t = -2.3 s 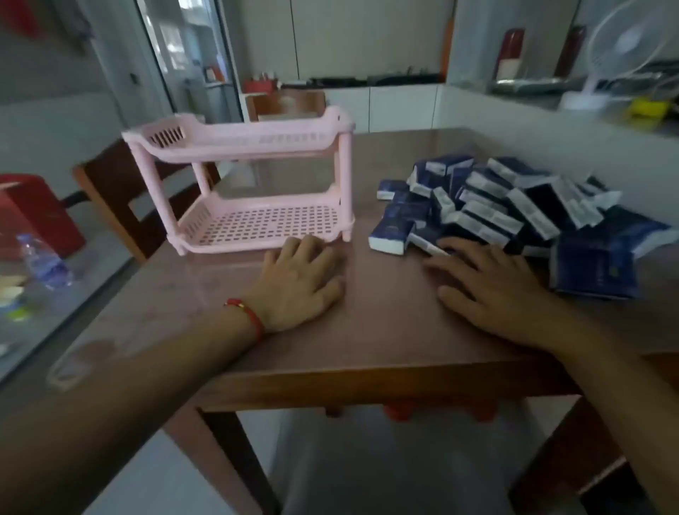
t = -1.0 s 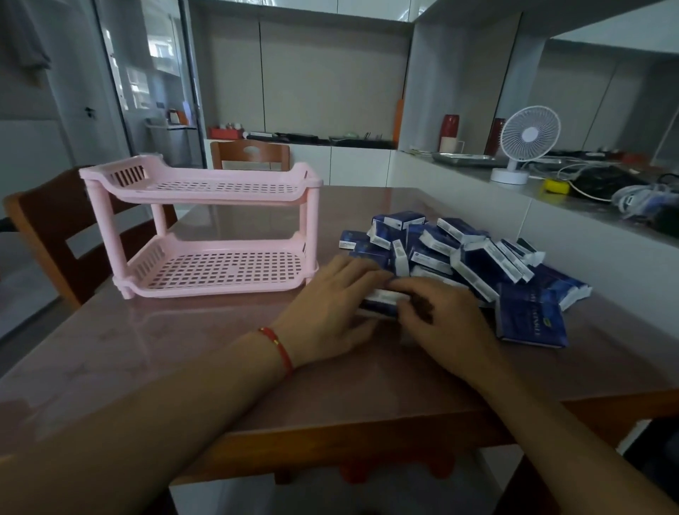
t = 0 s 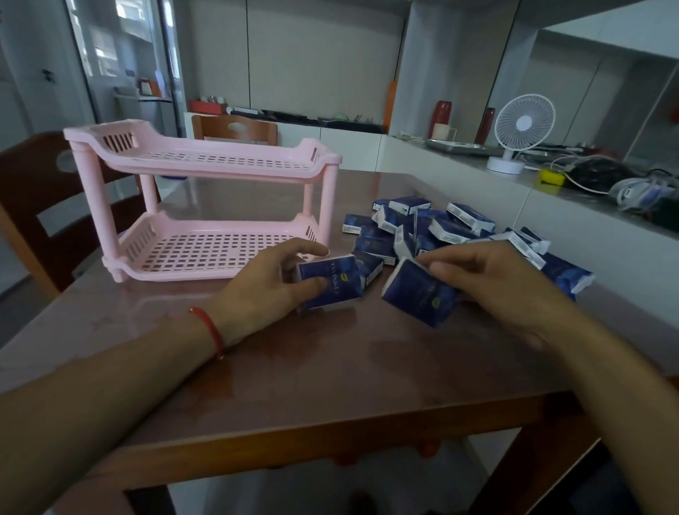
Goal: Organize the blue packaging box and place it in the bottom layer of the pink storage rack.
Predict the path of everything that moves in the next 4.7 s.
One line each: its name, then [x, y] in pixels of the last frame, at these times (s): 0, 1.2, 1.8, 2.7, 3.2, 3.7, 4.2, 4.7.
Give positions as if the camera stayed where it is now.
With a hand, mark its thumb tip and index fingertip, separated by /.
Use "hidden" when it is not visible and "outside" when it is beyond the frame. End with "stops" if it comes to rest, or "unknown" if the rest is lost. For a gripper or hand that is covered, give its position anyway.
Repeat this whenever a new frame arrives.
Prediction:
blue packaging box: [329, 281] [293, 231] [280, 213] stops
blue packaging box: [419, 292] [297, 260] [280, 234] [285, 229] stops
blue packaging box: [367, 268] [367, 268] [367, 268] [350, 251] [373, 234] [373, 270] [376, 304] [361, 301]
blue packaging box: hidden [485, 275] [485, 275] [485, 275] [484, 273] [483, 272] [482, 270] [377, 306]
left hand: [323, 283]/[329, 253] [297, 264]/[302, 234] [274, 232]/[278, 209] [276, 228]/[264, 187] [335, 262]/[330, 240] [328, 285]/[334, 262] [334, 294]/[347, 263] [324, 303]/[348, 267]
right hand: [431, 270]/[414, 258] [347, 256]/[343, 234] [315, 244]/[320, 235] [343, 272]/[345, 256] [383, 227]/[368, 238] [405, 249]/[400, 243] [497, 283]/[494, 258] [403, 292]/[391, 260]

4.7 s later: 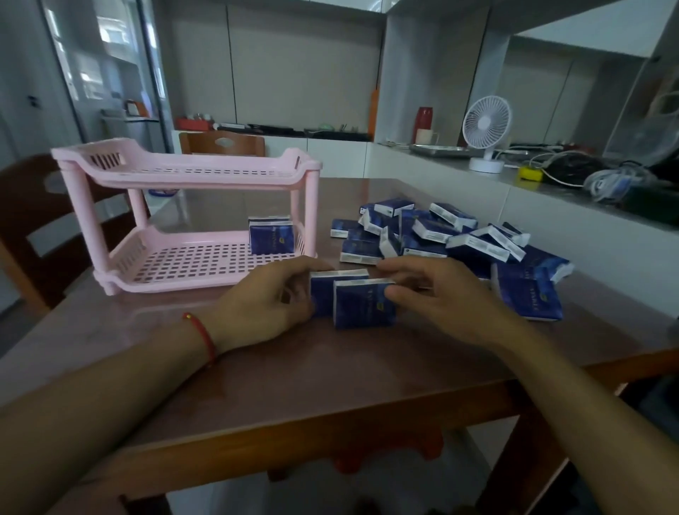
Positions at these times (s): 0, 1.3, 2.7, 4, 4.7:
blue packaging box: [331, 287] [263, 229] [272, 229] stops
blue packaging box: [364, 304] [265, 251] [276, 250] [271, 239] [271, 239]
blue packaging box: [529, 297] [529, 297] [529, 297] [473, 297] [365, 290]
left hand: [313, 304]/[334, 268] [254, 258]/[256, 230] [269, 267]/[266, 234] [425, 311]/[426, 283] [366, 302]/[377, 264]
right hand: [388, 288]/[375, 259] [324, 237]/[314, 222] [327, 258]/[297, 227] [455, 313]/[512, 261] [533, 303]/[525, 273]

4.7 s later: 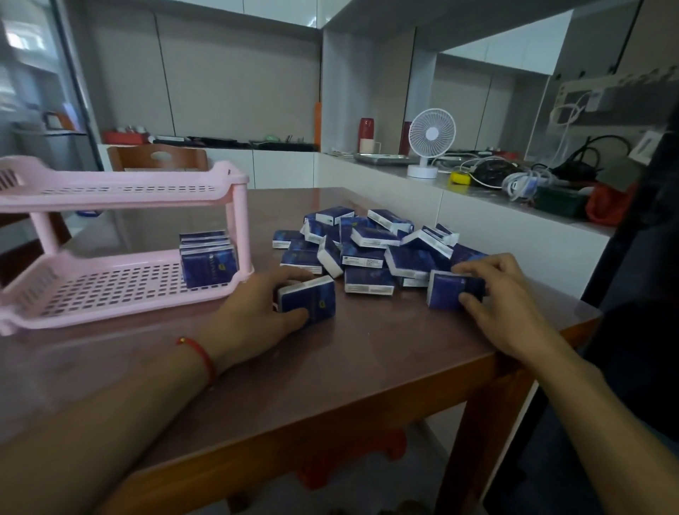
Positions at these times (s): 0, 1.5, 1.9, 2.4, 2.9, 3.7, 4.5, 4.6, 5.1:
blue packaging box: [308, 301] [169, 251] [198, 247] [202, 256] stops
blue packaging box: [454, 291] [177, 278] [202, 270] stops
blue packaging box: [301, 260] [301, 260] [301, 260] [301, 260] [301, 260] [301, 260] [301, 260] [301, 260] [325, 296]
blue packaging box: [369, 280] [369, 280] [369, 280] [369, 280] [369, 280] [369, 280] [369, 280] [364, 280] [406, 292]
left hand: [305, 313]/[313, 274] [185, 292]/[178, 251] [204, 283]/[203, 247] [199, 285]/[178, 237] [192, 281]/[196, 253] [159, 202]/[181, 233] [276, 314]/[293, 297] [305, 311]/[321, 286] [327, 291]/[316, 277]
right hand: [460, 298]/[451, 271] [308, 280]/[299, 269] [272, 245]/[263, 237] [252, 284]/[229, 244] [253, 291]/[228, 246] [253, 286]/[238, 243] [372, 284]/[373, 269] [368, 292]/[365, 271] [394, 256]/[381, 256]

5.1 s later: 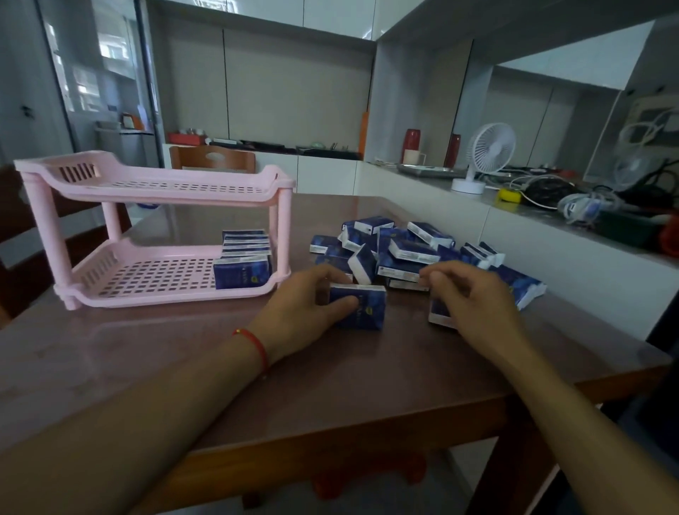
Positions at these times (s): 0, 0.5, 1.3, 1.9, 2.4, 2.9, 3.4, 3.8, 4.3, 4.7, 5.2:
blue packaging box: [358, 306] [355, 305] [351, 289] [200, 249] [184, 229] [196, 228] stops
blue packaging box: [443, 311] [452, 316] [356, 315] [171, 277] [166, 242] [180, 236] [168, 238] stops
blue packaging box: [362, 264] [362, 264] [362, 264] [362, 264] [362, 264] [362, 264] [358, 261] [356, 259] [333, 268] [293, 300] [280, 300]
blue packaging box: [334, 262] [334, 262] [334, 262] [334, 262] [334, 262] [334, 262] [334, 262] [334, 262] [334, 262] [334, 262] [329, 285]
left hand: [362, 302]/[351, 285] [347, 314]/[352, 283] [357, 327]/[356, 281] [218, 293]/[223, 251] [186, 259]/[189, 231] [196, 257]/[187, 218] [186, 252]/[180, 205] [210, 276]/[207, 241] [294, 294]/[289, 267] [281, 313]/[284, 283] [273, 316]/[277, 282]
right hand: [433, 272]/[420, 270] [470, 319]/[454, 302] [368, 308]/[368, 270] [319, 252]/[319, 237] [301, 260]/[298, 252] [298, 265]/[294, 255] [312, 263]/[308, 252] [348, 263]/[357, 246] [345, 249]/[334, 240] [362, 258]/[355, 240] [316, 281]/[334, 282]

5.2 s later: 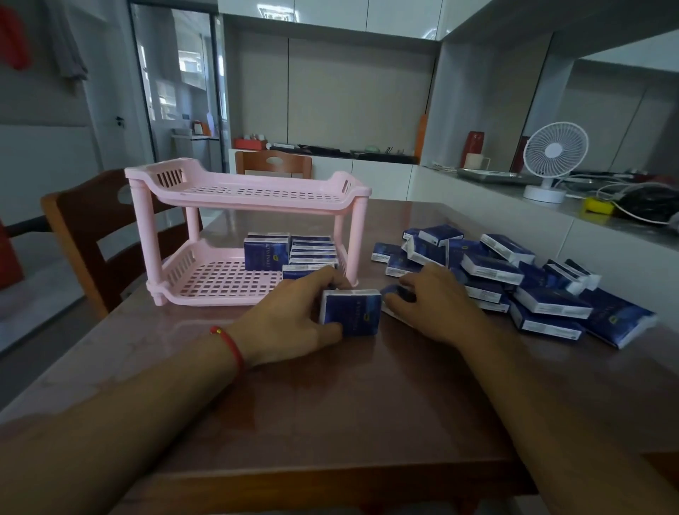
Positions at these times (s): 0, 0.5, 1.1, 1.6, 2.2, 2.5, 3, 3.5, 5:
blue packaging box: [351, 312] [339, 312] [342, 292] [262, 240] [262, 248] stops
blue packaging box: [397, 297] [385, 298] [345, 322] [255, 267] [259, 266] [261, 267] [264, 259] stops
left hand: [343, 328]/[349, 292] [340, 328]/[355, 291] [344, 324]/[350, 296] [257, 268]/[271, 250] [264, 275]/[263, 245] [263, 273]/[248, 223] [264, 276]/[256, 239] [288, 266]/[281, 256] [396, 315]/[383, 292]
right hand: [383, 292]/[400, 295] [404, 306]/[395, 287] [365, 328]/[362, 291] [360, 291]/[356, 283] [360, 302]/[353, 295] [360, 303]/[352, 297] [362, 303]/[353, 299] [413, 264]/[410, 270] [465, 285]/[464, 271]

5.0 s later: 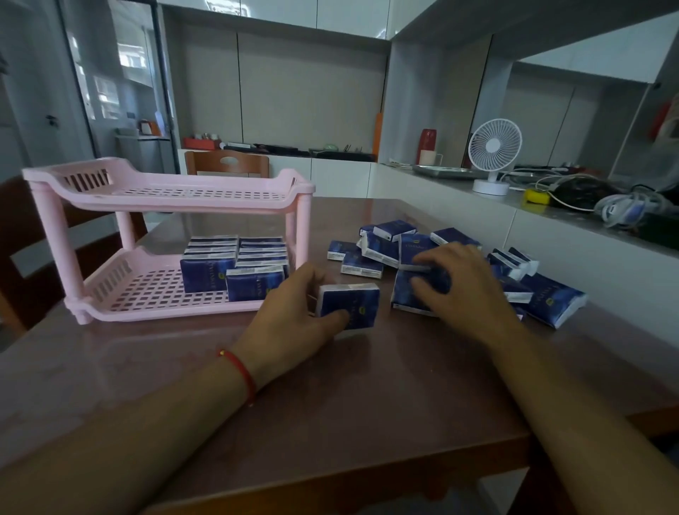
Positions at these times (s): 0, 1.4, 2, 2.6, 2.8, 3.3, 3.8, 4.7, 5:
blue packaging box: [348, 306] [329, 294] [177, 258] [202, 264] stops
blue packaging box: [418, 289] [337, 321] [182, 286] [198, 288] [200, 287] [205, 287] stops
blue packaging box: [513, 289] [513, 289] [513, 289] [513, 289] [513, 289] [513, 289] [513, 289] [477, 286] [462, 317]
left hand: [347, 314]/[332, 291] [336, 335]/[335, 275] [187, 301]/[190, 255] [202, 298]/[199, 246] [198, 293]/[191, 248] [207, 294]/[189, 246] [239, 319]/[248, 283] [443, 309]/[441, 268] [451, 313]/[454, 283]
right hand: [415, 279]/[413, 265] [354, 325]/[346, 268] [335, 251]/[330, 240] [338, 292]/[329, 270] [336, 294]/[326, 272] [337, 297]/[326, 276] [392, 288]/[386, 271] [489, 295]/[489, 264] [502, 288]/[476, 277]

